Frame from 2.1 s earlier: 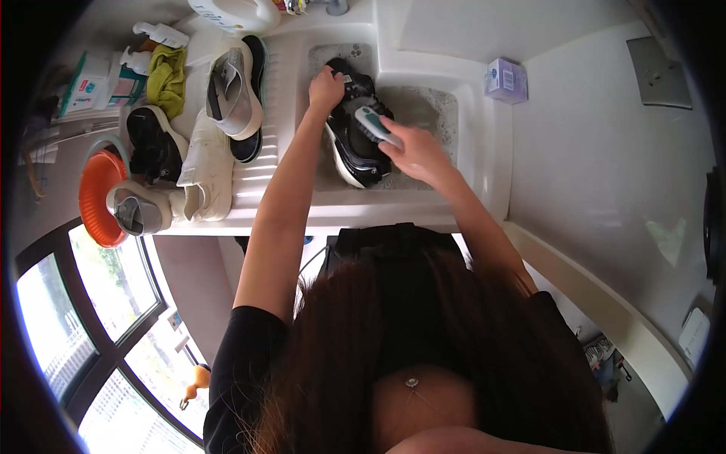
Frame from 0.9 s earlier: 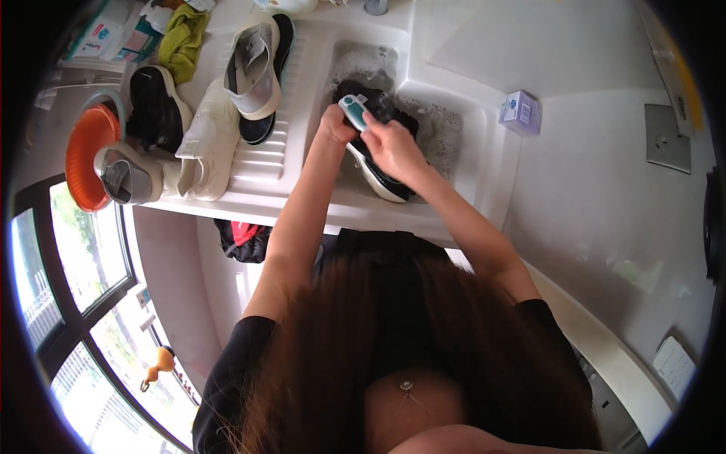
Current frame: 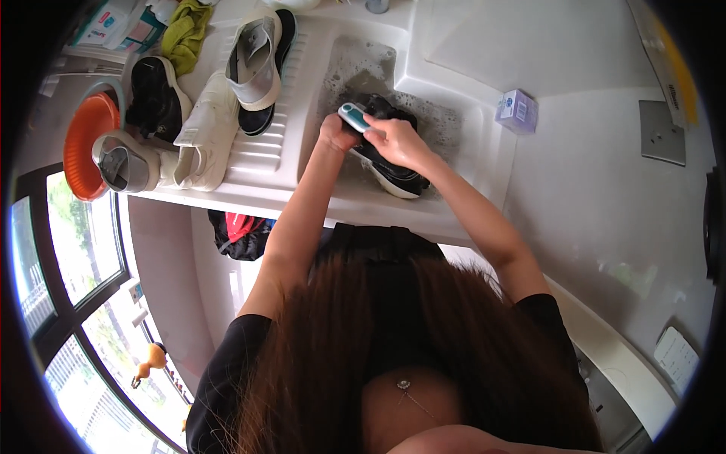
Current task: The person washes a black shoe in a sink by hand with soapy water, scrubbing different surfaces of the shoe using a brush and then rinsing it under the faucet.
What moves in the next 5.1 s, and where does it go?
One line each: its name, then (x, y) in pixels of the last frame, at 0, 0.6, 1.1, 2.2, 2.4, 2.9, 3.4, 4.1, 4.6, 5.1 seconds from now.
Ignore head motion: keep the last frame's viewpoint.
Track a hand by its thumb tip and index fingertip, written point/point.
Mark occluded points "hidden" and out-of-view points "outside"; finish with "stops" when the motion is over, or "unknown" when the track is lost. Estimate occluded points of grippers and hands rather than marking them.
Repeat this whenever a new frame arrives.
black sneaker with white sole: (383, 145) (388, 148) (384, 143) (385, 151) (382, 152) (387, 155) (390, 160) (391, 161) (387, 162) (380, 141)
white and teal scrub brush: (355, 118) (391, 90) (370, 90) (392, 90) (367, 115) (382, 94) (369, 127) (391, 99) (368, 117) (400, 104)
left hand: (345, 110)/(362, 103) (368, 98)/(384, 99) (345, 108)/(366, 101) (352, 102)/(372, 100) (346, 105)/(363, 101) (347, 111)/(369, 105) (348, 112)/(367, 108) (350, 119)/(371, 111) (347, 121)/(366, 113) (357, 85)/(378, 84)
right hand: (371, 132)/(369, 116) (396, 103)/(402, 92) (379, 106)/(380, 92) (396, 110)/(403, 94) (385, 130)/(386, 110) (389, 110)/(394, 96) (387, 141)/(383, 122) (396, 117)/(401, 105) (381, 131)/(381, 115) (388, 135)/(395, 128)

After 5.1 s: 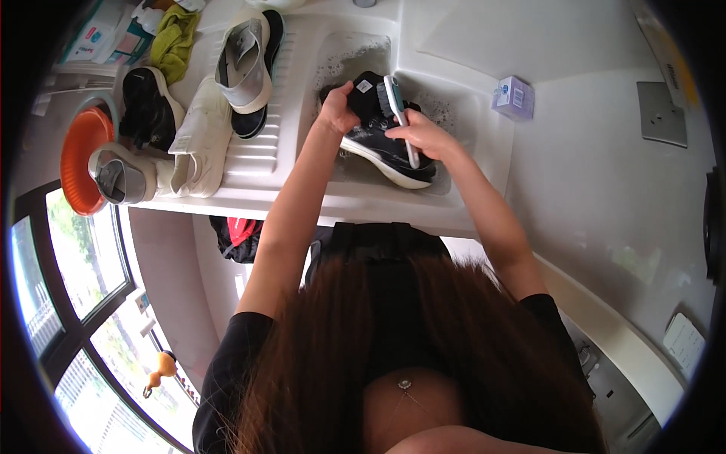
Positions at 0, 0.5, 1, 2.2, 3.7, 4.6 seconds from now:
black sneaker with white sole: (377, 136) (350, 100) (352, 114) (356, 102) (370, 128) (375, 130)
white and teal scrub brush: (394, 99) (375, 79) (368, 91) (349, 128) (391, 136) (388, 128)
left hand: (350, 82)/(371, 80) (359, 146)/(330, 107) (331, 94)/(330, 101) (318, 105)/(337, 99) (360, 80)/(334, 68) (346, 93)/(349, 98)
right hand: (384, 130)/(391, 123) (357, 102)/(365, 99) (368, 114)/(383, 84) (359, 134)/(354, 118) (410, 140)/(407, 140) (401, 131)/(404, 134)

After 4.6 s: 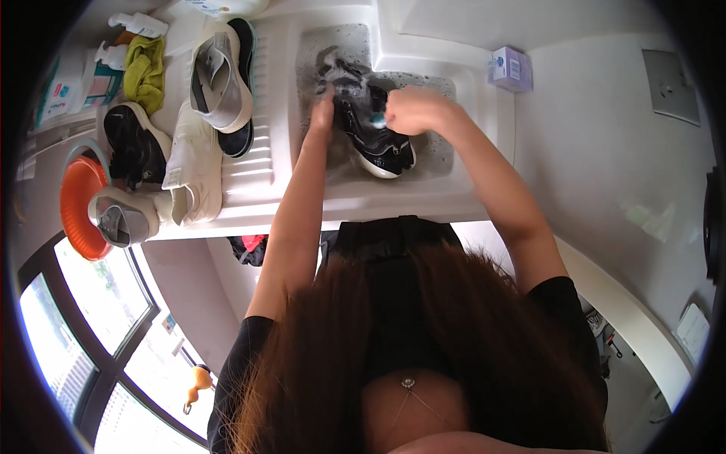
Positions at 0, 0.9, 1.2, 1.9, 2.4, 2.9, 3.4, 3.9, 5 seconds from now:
white and teal scrub brush: (379, 118) (385, 110) (389, 120) (380, 130) (373, 137) (377, 135) (378, 131) (379, 126) (395, 93)
left hand: (329, 86)/(334, 90) (340, 85)/(346, 93) (342, 82)/(350, 87) (335, 88)/(338, 93) (331, 86)/(327, 92) (359, 123)/(337, 102) (359, 126)/(336, 100) (331, 102)/(326, 92) (373, 156)/(358, 134)
right hand: (393, 119)/(396, 122) (403, 112)/(405, 115) (401, 125)/(404, 121) (367, 108)/(366, 110) (390, 134)/(384, 133) (398, 131)/(403, 134) (378, 107)/(378, 109) (395, 130)/(369, 134) (411, 118)/(416, 110)

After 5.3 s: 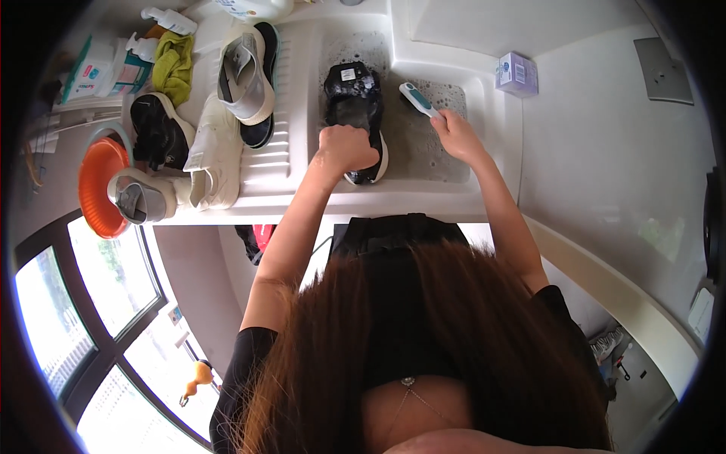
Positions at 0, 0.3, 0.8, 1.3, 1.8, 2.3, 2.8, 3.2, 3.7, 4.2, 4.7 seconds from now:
black sneaker with white sole: (355, 120) (348, 109) (359, 125) (359, 133) (362, 134) (356, 138) (339, 149) (330, 149) (328, 152) (340, 156) (347, 156)
white and teal scrub brush: (417, 100) (414, 103) (349, 131) (353, 75) (359, 121) (374, 72) (381, 84) (375, 79) (388, 95) (341, 116) (350, 100)
left hand: (373, 151)/(359, 147) (367, 132)/(353, 124) (362, 149)/(363, 133) (366, 142)/(369, 132) (357, 143)/(361, 136) (352, 147)/(361, 131) (324, 156)/(341, 140) (357, 108)/(368, 125) (321, 107)/(342, 102) (328, 106)/(346, 100) (344, 103)/(363, 100)
right hand: (433, 119)/(438, 116) (424, 121)/(428, 108) (368, 141)/(364, 118) (359, 85)/(364, 75) (373, 127)/(374, 120) (370, 82)/(380, 82) (372, 98)/(371, 105) (365, 95)/(363, 99) (391, 109)/(398, 99) (361, 124)/(357, 106) (361, 110)/(361, 94)

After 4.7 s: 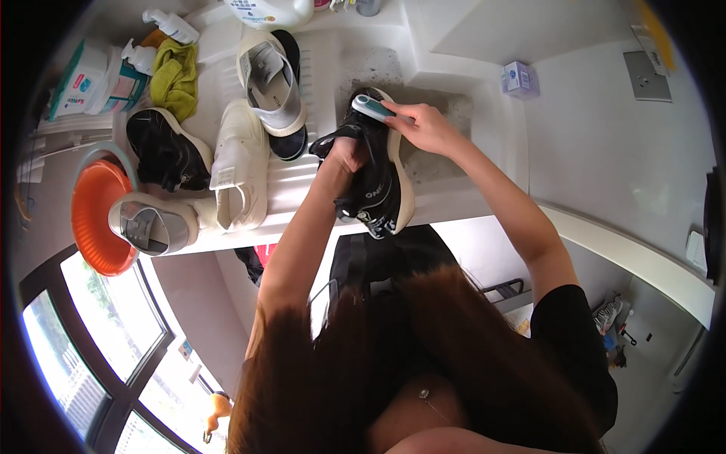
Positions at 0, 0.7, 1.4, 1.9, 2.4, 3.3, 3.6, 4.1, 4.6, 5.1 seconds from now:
black sneaker with white sole: (371, 165) (349, 149) (340, 155) (353, 153) (353, 165) (364, 164) (368, 163) (376, 148) (393, 144) (385, 145)
white and teal scrub brush: (373, 109) (403, 116) (381, 85) (401, 108) (371, 111) (387, 140) (363, 83) (407, 110) (378, 112) (390, 80)
left hand: (364, 112)/(381, 109) (364, 121)/(367, 108) (353, 117)/(361, 105) (339, 128)/(361, 110) (324, 133)/(347, 123) (352, 137)/(361, 120) (345, 129)/(366, 118) (351, 113)/(370, 106) (354, 115)/(375, 114) (377, 121)/(391, 132)
right hand: (387, 118)/(382, 103) (411, 122)/(409, 122) (387, 103)/(389, 84) (406, 123)/(402, 121) (381, 124)/(377, 109) (409, 150)/(400, 129) (377, 88)/(378, 78) (410, 112)/(411, 113) (383, 125)/(379, 108) (390, 93)/(396, 78)

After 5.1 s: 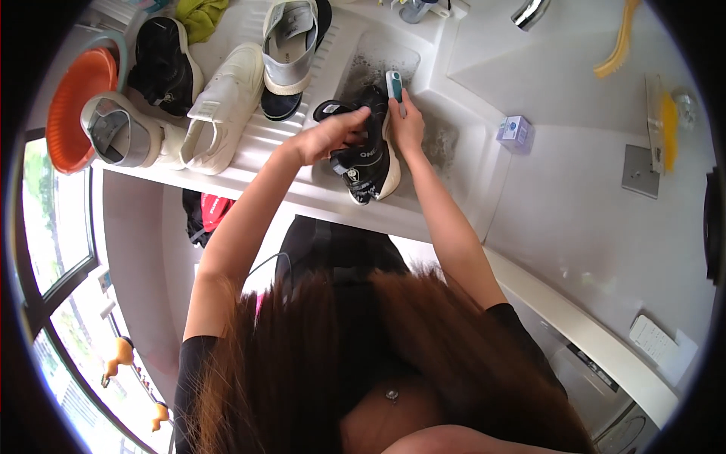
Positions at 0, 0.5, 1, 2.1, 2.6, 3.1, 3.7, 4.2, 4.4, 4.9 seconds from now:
black sneaker with white sole: (365, 144) (367, 108) (367, 102) (370, 117) (359, 107) (363, 124) (365, 123) (373, 121) (372, 125) (367, 116)
white and teal scrub brush: (395, 87) (410, 122) (398, 135) (417, 163) (404, 128) (380, 101) (375, 129) (410, 114) (379, 87) (371, 101)
left hand: (369, 117)/(376, 134) (361, 144)/(349, 134) (372, 137)/(363, 138) (361, 120)/(349, 116) (362, 123)/(352, 125) (366, 128)/(352, 129) (363, 137)/(350, 134) (376, 159)/(368, 132) (374, 160)/(368, 130) (373, 159)/(359, 132)
right hand: (390, 98)/(401, 88) (412, 134)/(419, 121) (404, 154)/(410, 138) (418, 179)/(425, 162) (406, 150)/(407, 143) (386, 114)/(389, 99) (383, 143)/(385, 127) (410, 132)/(416, 118) (384, 108)/(389, 92) (378, 119)/(382, 103)

